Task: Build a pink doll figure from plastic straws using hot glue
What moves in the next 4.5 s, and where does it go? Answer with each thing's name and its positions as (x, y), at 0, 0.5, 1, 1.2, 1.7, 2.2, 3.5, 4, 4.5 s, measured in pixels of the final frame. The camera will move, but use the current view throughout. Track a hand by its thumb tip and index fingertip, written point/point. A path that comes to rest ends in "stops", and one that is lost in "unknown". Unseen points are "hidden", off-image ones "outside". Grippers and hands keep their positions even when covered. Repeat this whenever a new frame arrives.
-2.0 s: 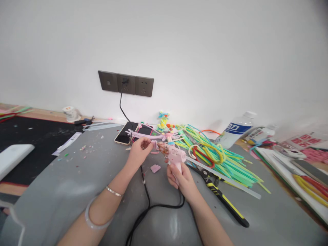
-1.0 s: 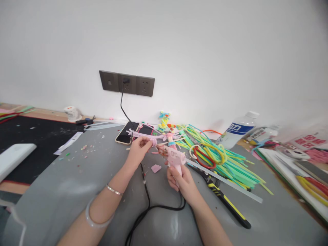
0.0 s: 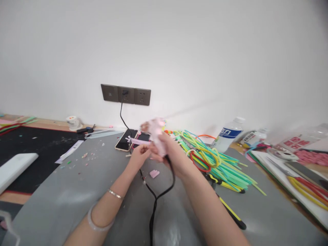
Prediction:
pink hot glue gun: (156, 131) (90, 164) (96, 169) stops
small folded pink pipe cleaner piece: (154, 150) (155, 150) (156, 151) (158, 152) (158, 152) (158, 150) (159, 153) stops
right hand: (154, 134)/(149, 135) (97, 173)/(95, 153) (157, 143)/(156, 149) (169, 142)/(169, 148) (161, 153)/(161, 155) (162, 151)/(162, 158) (162, 152)/(162, 155) stops

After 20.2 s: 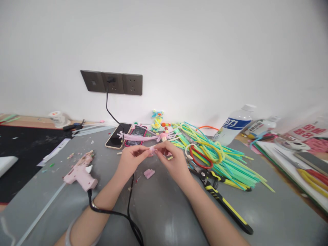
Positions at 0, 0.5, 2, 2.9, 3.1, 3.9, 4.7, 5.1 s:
small folded pink pipe cleaner piece: (151, 151) (151, 151) (149, 163) stops
short cream pipe cleaner: hidden hidden (158, 160) (165, 151) (163, 152) (185, 160) (167, 153) (171, 157)
left hand: (152, 151)/(152, 152) (152, 151)/(152, 152) (159, 163)/(158, 157) (154, 153)/(156, 158) (153, 152)/(152, 153) (157, 160)/(157, 162) (158, 158)/(155, 158) (161, 165)/(155, 169)
right hand: (156, 150)/(153, 152) (157, 150)/(154, 151) (164, 154)/(165, 157) (181, 149)/(182, 152) (182, 150)/(182, 152) (203, 146)/(203, 150) (189, 149)/(188, 152) (192, 149)/(193, 152)

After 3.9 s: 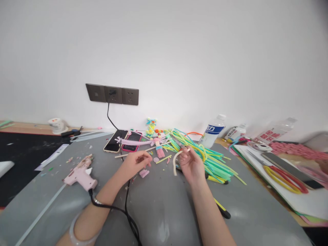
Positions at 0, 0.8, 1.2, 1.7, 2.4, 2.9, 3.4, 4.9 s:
short cream pipe cleaner: (175, 159) (160, 153) (163, 157) (162, 153) (146, 138) (150, 143) (162, 172) (149, 146)
black and yellow pliers: (216, 202) (216, 202) (216, 202) (216, 202) (216, 202) (216, 202) (216, 202) (203, 188)
left hand: (152, 160)/(152, 162) (152, 157)/(150, 159) (155, 164)/(150, 168) (150, 155)/(147, 158) (142, 146)/(138, 149) (146, 150)/(143, 155) (157, 168)/(156, 163) (145, 150)/(149, 155)
right hand: (188, 147)/(189, 150) (178, 149)/(177, 152) (179, 149)/(181, 153) (180, 148)/(180, 151) (174, 144)/(172, 143) (184, 148)/(181, 146) (164, 164)/(156, 156) (207, 193)/(207, 190)

